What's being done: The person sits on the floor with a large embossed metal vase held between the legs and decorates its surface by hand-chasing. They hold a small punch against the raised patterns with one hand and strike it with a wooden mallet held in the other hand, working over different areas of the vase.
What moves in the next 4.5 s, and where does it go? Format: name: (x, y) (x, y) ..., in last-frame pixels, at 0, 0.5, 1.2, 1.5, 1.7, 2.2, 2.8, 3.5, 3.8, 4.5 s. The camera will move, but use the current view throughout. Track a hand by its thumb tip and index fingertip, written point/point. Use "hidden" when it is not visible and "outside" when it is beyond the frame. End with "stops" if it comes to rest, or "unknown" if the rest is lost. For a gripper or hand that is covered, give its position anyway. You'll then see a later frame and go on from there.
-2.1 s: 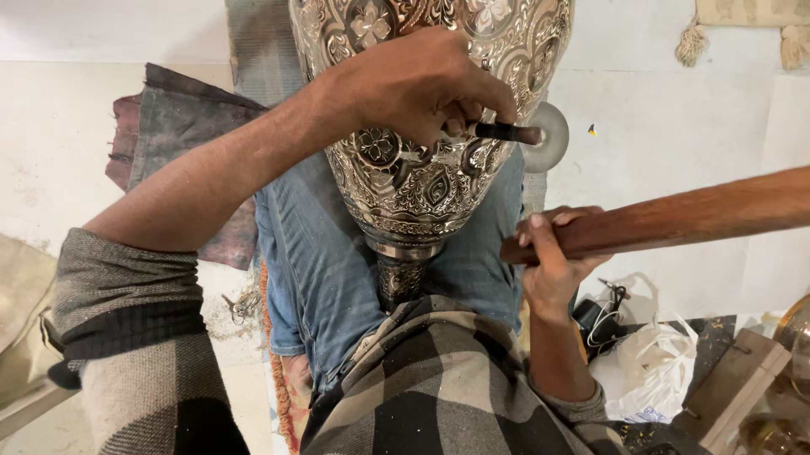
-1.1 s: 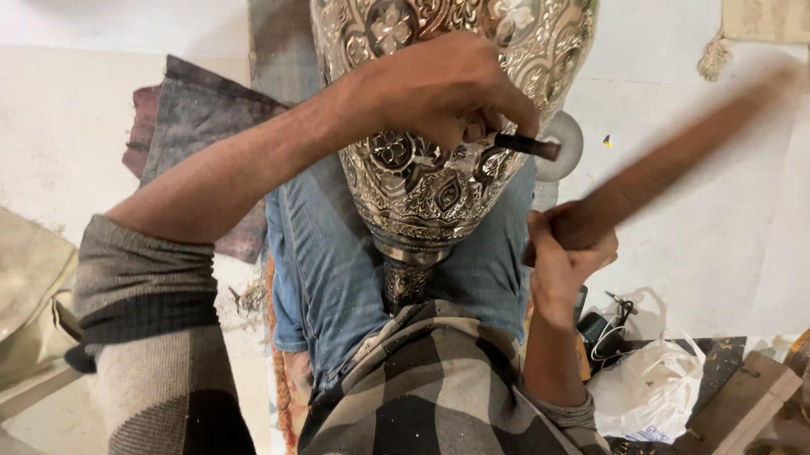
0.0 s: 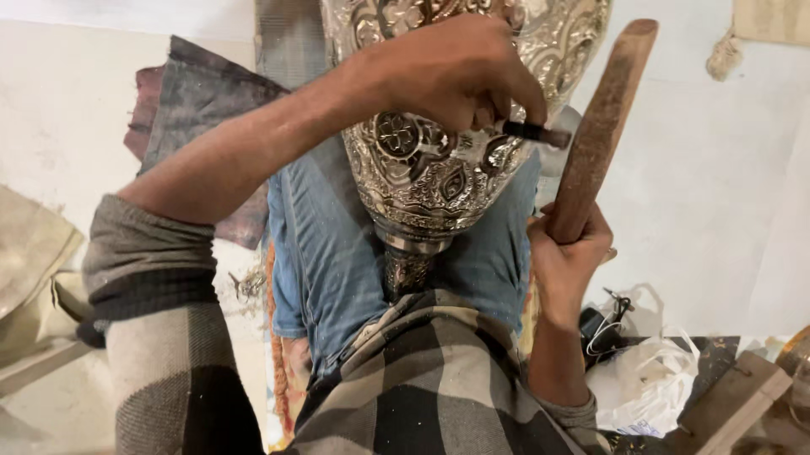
small dark metal punch: (530, 131) (510, 130) (455, 201) (411, 226) (384, 207) (345, 182) (337, 183) (312, 212) (308, 220) (293, 232)
long wooden mallet stick: (604, 130) (529, 194) (536, 202) (522, 295) (489, 254) (482, 243) (422, 178) (442, 226) (391, 207) (409, 230)
left hand: (491, 104)/(541, 105) (458, 121)/(509, 111) (409, 178)/(453, 185) (377, 202)/(417, 208) (353, 193)/(391, 198) (296, 162)/(344, 165) (293, 158)/(330, 164) (277, 191)/(316, 200) (270, 191)/(309, 203) (251, 202)/(292, 216)
right hand: (532, 220)/(544, 214) (471, 248)/(483, 239) (458, 248)/(472, 246) (429, 263)/(442, 271) (403, 263)/(415, 271) (375, 251)/(387, 255) (379, 238)/(400, 240) (359, 254)/(369, 260) (342, 259)/(346, 259) (337, 260)/(344, 266)

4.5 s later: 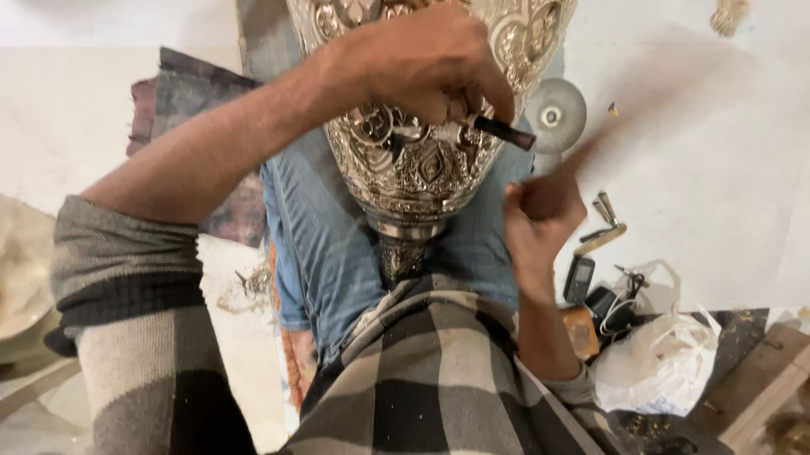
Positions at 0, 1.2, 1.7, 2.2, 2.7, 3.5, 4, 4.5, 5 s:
small dark metal punch: (501, 130) (475, 77) (483, 98) (506, 138) (504, 122) (508, 162) (508, 194) (496, 221) (474, 213)
long wooden mallet stick: (620, 133) (656, 106) (636, 106) (543, 140) (595, 127) (596, 140) (539, 165) (517, 197) (522, 205)
left hand: (453, 98)/(506, 109) (418, 65)/(476, 52) (431, 94)/(487, 86) (464, 111)/(510, 117) (456, 127)/(508, 105) (460, 166)/(508, 152) (472, 195)/(511, 184) (469, 220)/(506, 210) (465, 221)/(484, 204)
right hand: (509, 184)/(523, 188) (564, 164)/(572, 161) (537, 167)/(550, 168) (518, 213)/(533, 212) (554, 194)/(571, 182) (580, 207)/(590, 200) (567, 237)/(574, 219) (551, 251)/(559, 230) (531, 263)/(533, 252)

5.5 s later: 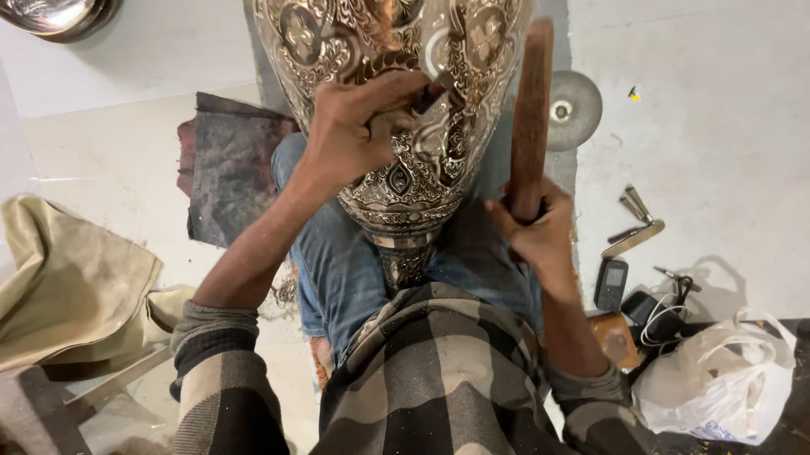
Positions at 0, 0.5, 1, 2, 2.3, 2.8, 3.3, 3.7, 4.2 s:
small dark metal punch: (430, 94) (437, 110) (430, 123) (411, 98) (402, 98) (381, 114) (373, 127) stops
long wooden mallet stick: (532, 120) (620, 77) (481, 107) (441, 48) (525, 40) (398, 77) (398, 93) (389, 93) (395, 91)
left hand: (382, 108)/(421, 79) (378, 115)/(426, 91) (369, 118)/(429, 104) (362, 111)/(396, 86) (350, 114)/(389, 83) (335, 121)/(368, 105) (330, 134)/(364, 111) (325, 135)/(363, 116) (324, 130)/(360, 109)
right hand: (494, 205)/(510, 200) (527, 143)/(540, 133) (502, 185)/(511, 166) (527, 135)/(536, 110) (493, 120)/(509, 106) (474, 160)/(479, 128) (459, 176)/(467, 145) (458, 166)/(464, 140) (463, 175)/(467, 142)

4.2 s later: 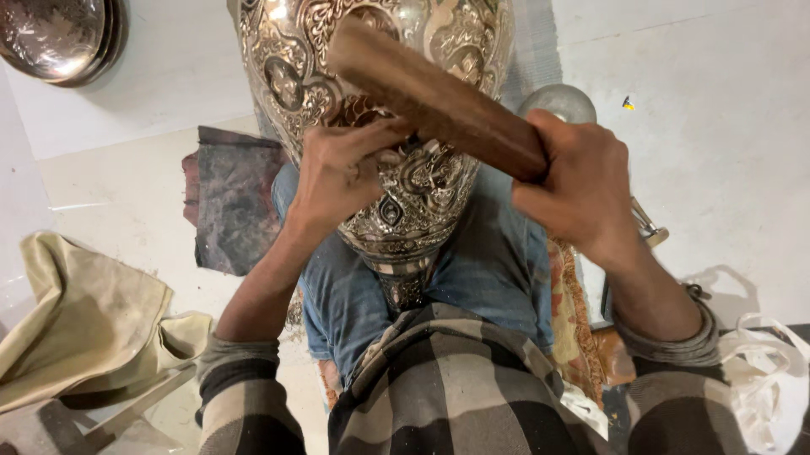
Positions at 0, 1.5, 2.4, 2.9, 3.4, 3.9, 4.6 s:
small dark metal punch: (410, 142) (408, 121) (359, 111) (351, 114) (344, 130) (349, 127) (352, 135)
long wooden mallet stick: (438, 100) (463, 112) (415, 87) (418, 60) (334, 90) (355, 71) (350, 82)
left hand: (361, 151)/(402, 124) (357, 130)/(398, 103) (329, 128)/(338, 94) (319, 132)/(332, 100) (317, 132)/(330, 105) (319, 140)/(334, 118) (321, 144)/(336, 123)
right hand: (521, 186)/(524, 150) (515, 197)/(520, 173) (467, 175)/(477, 136) (444, 127)/(467, 112) (458, 172)/(457, 136) (434, 169)/(440, 140) (452, 180)/(453, 152)

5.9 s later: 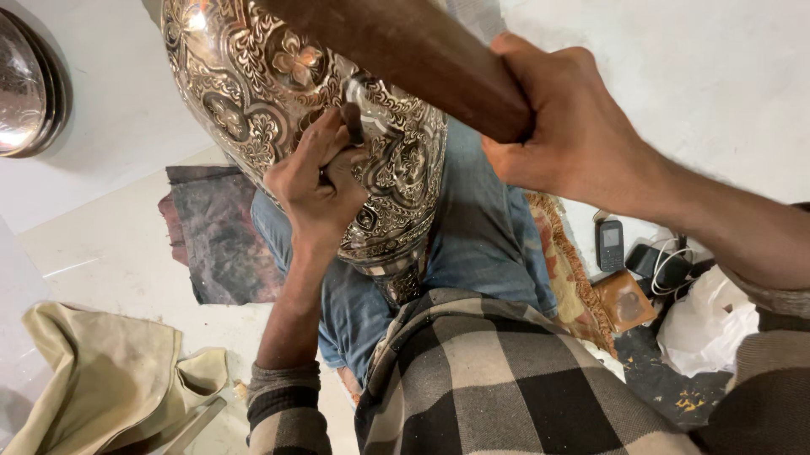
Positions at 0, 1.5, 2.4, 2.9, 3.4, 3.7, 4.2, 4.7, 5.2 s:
small dark metal punch: (353, 124) (321, 147) (316, 169) (312, 183) (309, 179) (309, 176) (307, 166) (282, 168) (292, 178)
long wooden mallet stick: (405, 51) (345, 70) (256, 138) (271, 154) (224, 141) (263, 144) (274, 136) (197, 118) (222, 123)
left hand: (333, 148)/(336, 111) (313, 159)/(301, 131) (304, 178)/(289, 150) (299, 188)/(292, 160) (294, 189)/(288, 160) (295, 187)/(290, 161) (286, 174)/(286, 153) (286, 173)/(258, 155) (286, 182)/(273, 162)
right hand: (487, 135)/(495, 106) (429, 154)/(446, 125) (424, 173)/(411, 131) (434, 177)/(413, 150) (400, 189)/(383, 153) (426, 183)/(415, 151) (417, 163)/(411, 136) (384, 168)/(361, 140) (398, 184)/(379, 149)

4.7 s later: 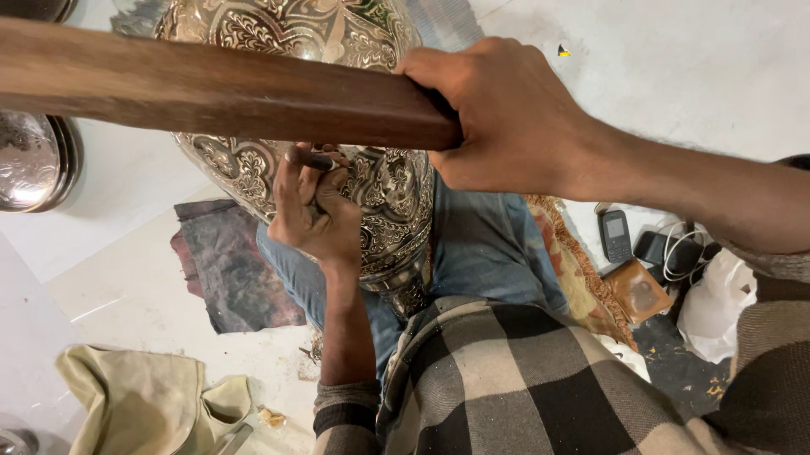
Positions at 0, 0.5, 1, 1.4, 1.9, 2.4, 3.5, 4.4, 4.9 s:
small dark metal punch: (313, 159) (324, 170) (328, 167) (346, 158) (292, 176) (320, 190) hidden hidden hidden
long wooden mallet stick: (215, 91) (244, 100) (245, 116) (288, 112) (452, 103) (315, 163) (221, 211) (246, 162) (183, 159)
left hand: (316, 166)/(285, 145) (317, 177)/(303, 151) (316, 194)/(299, 160) (332, 196)/(326, 148) (325, 183)/(277, 160) (330, 194)/(292, 178) (319, 199)/(309, 183) (318, 182)/(290, 170) (316, 180)/(291, 157)
right hand: (441, 136)/(412, 102) (456, 156)/(432, 114) (430, 170)/(416, 110) (460, 156)/(450, 119) (446, 195)/(456, 164) (478, 200)/(446, 152) (408, 200)/(349, 158) (409, 142)/(406, 121) (396, 165)/(372, 127)

